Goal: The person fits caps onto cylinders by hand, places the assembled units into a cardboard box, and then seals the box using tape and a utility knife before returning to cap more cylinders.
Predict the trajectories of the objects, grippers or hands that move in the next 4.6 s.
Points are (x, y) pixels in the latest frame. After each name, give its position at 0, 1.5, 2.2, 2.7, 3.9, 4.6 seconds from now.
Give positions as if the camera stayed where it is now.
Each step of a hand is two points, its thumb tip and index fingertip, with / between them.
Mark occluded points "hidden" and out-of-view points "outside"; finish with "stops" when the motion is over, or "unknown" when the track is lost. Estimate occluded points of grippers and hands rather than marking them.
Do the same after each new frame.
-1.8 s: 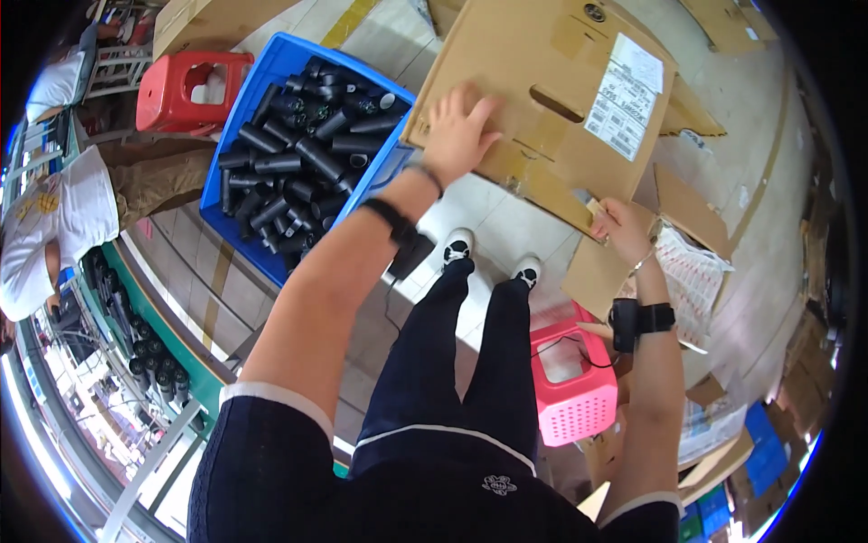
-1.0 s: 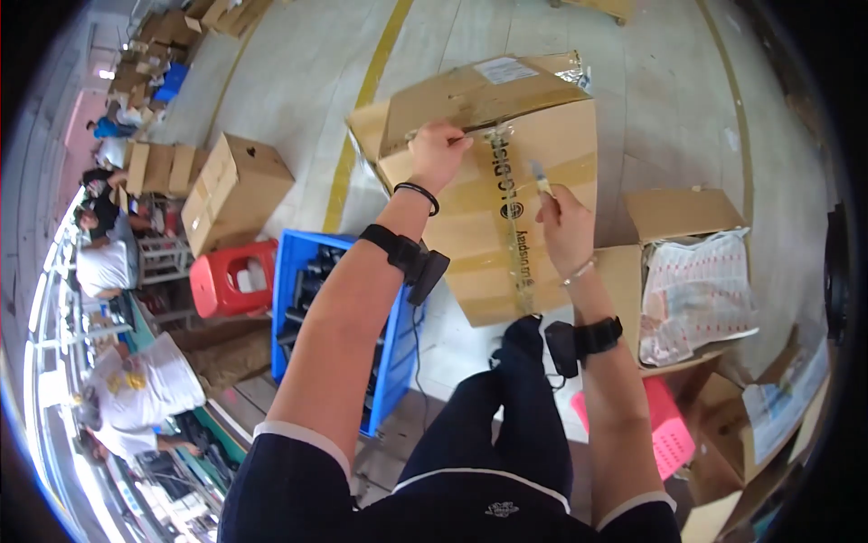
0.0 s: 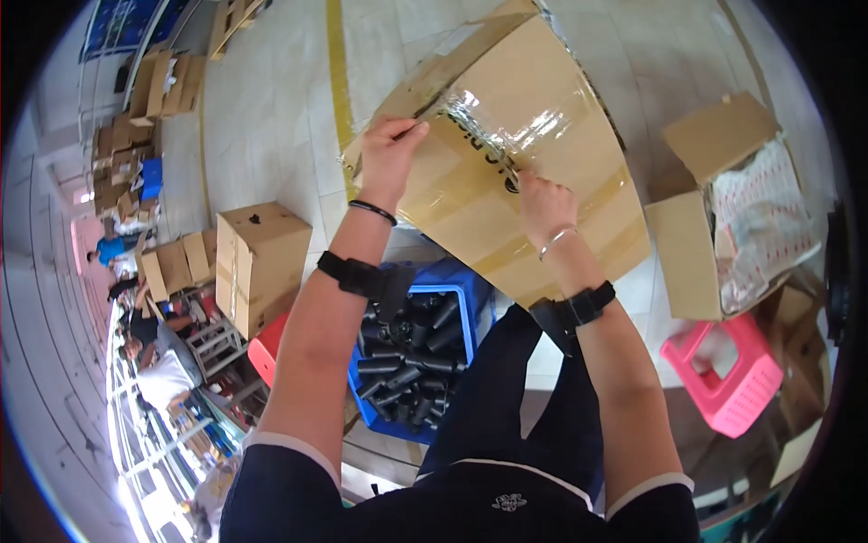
large taped LG Display cardboard box: (509, 163) (510, 196) (473, 105) (472, 115) (512, 130) (509, 107)
utility knife with pale handle: (515, 168) (585, 310) (766, 105) (565, 168) hidden (714, 443)
left hand: (427, 128)/(421, 127) (398, 85)/(397, 86) (281, 225)/(300, 208) (446, 179)/(432, 133) (507, 194)/(475, 125) (466, 248)/(464, 242)
right hand: (531, 190)/(528, 186) (588, 314)/(583, 310) (762, 131)/(733, 97) (572, 184)/(562, 159) (622, 194)/(623, 196) (703, 455)/(711, 440)

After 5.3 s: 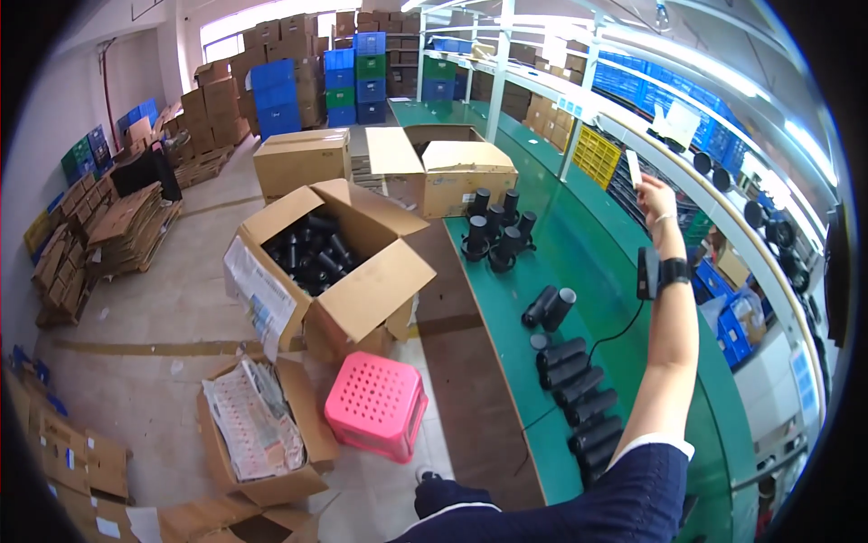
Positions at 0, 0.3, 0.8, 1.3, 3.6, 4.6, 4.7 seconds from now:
large taped LG Display cardboard box: (231, 524) (271, 499) (272, 521) outside hidden (96, 336) (97, 331)
utility knife with pale handle: (635, 170) (651, 108) hidden hidden hidden hidden hidden
right hand: (635, 181)/(635, 173) (649, 122)/(647, 120) (633, 124)/(634, 122) (349, 445)/(340, 445) (137, 500)/(136, 508) (110, 251)/(108, 254) (111, 246)/(109, 248)

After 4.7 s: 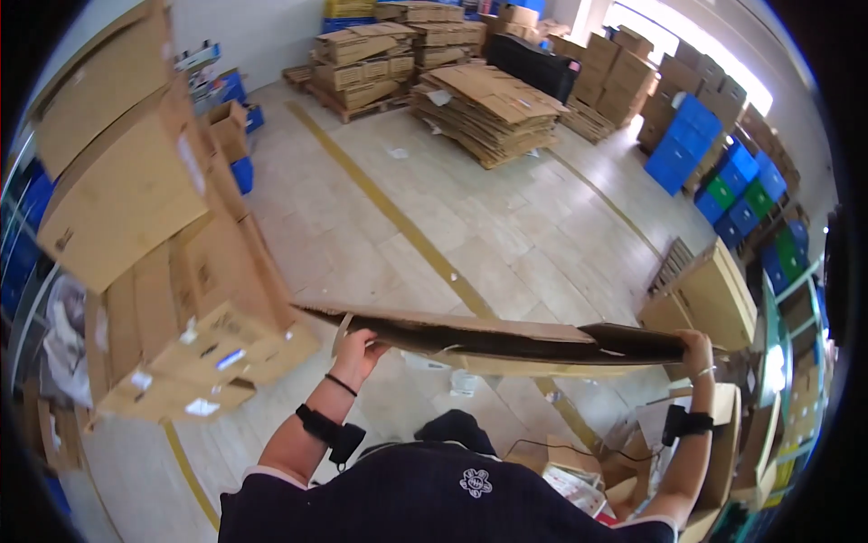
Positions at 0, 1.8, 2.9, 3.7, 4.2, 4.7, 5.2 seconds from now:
large taped LG Display cardboard box: (502, 343) (521, 18) (521, 95) hidden hidden hidden hidden
left hand: (375, 331)/(379, 321) (471, 2)/outside (500, 115)/(501, 118) (536, 205)/(533, 209) (501, 297)/(493, 312) (483, 289)/(415, 329) unknown

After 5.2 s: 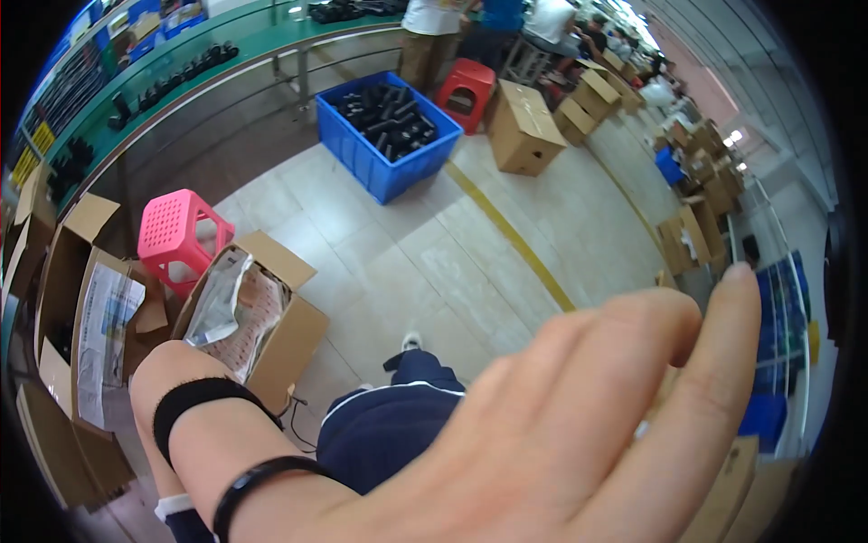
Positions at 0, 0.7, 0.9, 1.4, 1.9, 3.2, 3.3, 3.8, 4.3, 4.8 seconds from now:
black plastic cylinder: hidden (233, 36) (233, 36) (233, 36) (227, 37) (271, 11) (269, 11) (264, 8) outside outside
left hand: (655, 495)/(719, 420) (290, 50)/(290, 53) (232, 76)/(236, 76) (243, 33)/(245, 33) (234, 37)/(221, 41) (276, 18)/(271, 16) (275, 17)/(271, 16) (271, 14)/(264, 16) (266, 4)/(264, 4) (266, 1)/(263, 1)
right hand: (532, 378)/(532, 376) (397, 122)/(395, 123) (336, 103)/(333, 105) (345, 68)/(344, 71) (297, 33)/(295, 36) (276, 13)/(272, 15) (276, 13)/(271, 16) (270, 12)/(266, 16) (270, 11)/(264, 5) (278, 17)/(271, 9)

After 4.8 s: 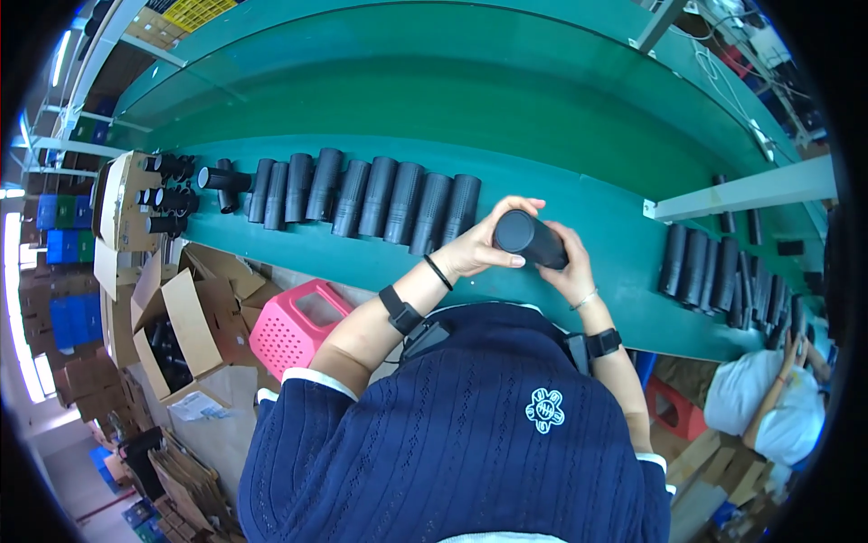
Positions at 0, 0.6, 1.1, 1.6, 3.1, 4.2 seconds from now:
black plastic cylinder: (530, 239) (538, 229) (600, 176) (622, 132) (648, 158) (648, 158)
black plastic cylinder: (461, 210) (461, 210) (463, 211) (496, 219) (504, 234) (520, 226)
left hand: (523, 261)/(535, 210) (519, 233)/(527, 198) (479, 210)/(465, 171) (502, 237)/(503, 193) (510, 235)/(509, 196) (499, 250)/(508, 202)
right hand: (543, 267)/(549, 219) (567, 260)/(566, 217) (602, 218)/(620, 179) (615, 156)/(635, 139) (517, 273)/(512, 231) (542, 251)/(541, 211)

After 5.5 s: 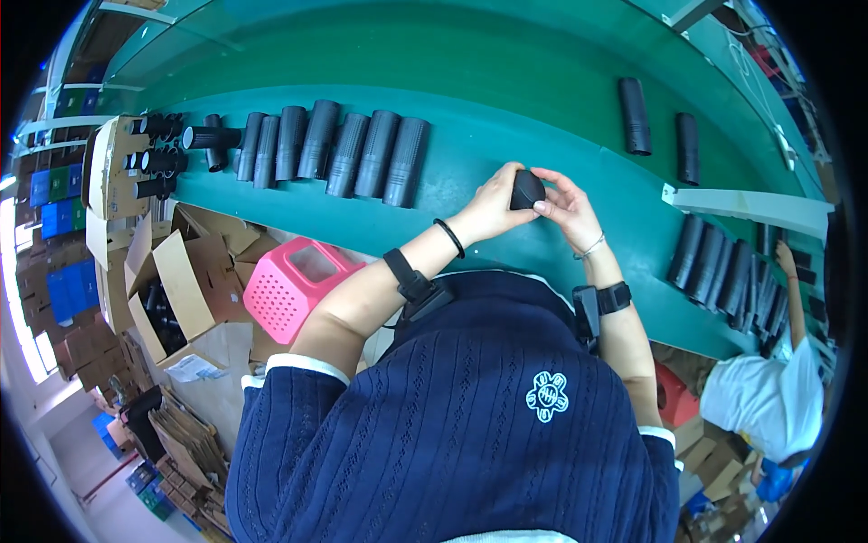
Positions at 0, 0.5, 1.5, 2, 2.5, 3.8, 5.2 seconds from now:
black plastic cylinder: (502, 204) (473, 221) (344, 219) (241, 240) (236, 239) (503, 232) (486, 228)
round black cap: (528, 189) (526, 215) (505, 157) hidden hidden (462, 171) (462, 171)
round black cap: hidden hidden (243, 163) (243, 163) (229, 168) (524, 241) (510, 234)
left hand: (538, 214)/(523, 175) (524, 241)/(515, 205) (362, 212)/(340, 181) (240, 230)/(230, 218) (224, 233)/(222, 217) (503, 262)/(516, 213) (516, 253)/(517, 219)
right hand: (537, 205)/(533, 172) (533, 226)/(527, 202) (500, 142)/(494, 131) (247, 167)/(245, 160) (233, 170)/(225, 162) (521, 262)/(523, 216) (509, 258)/(514, 217)

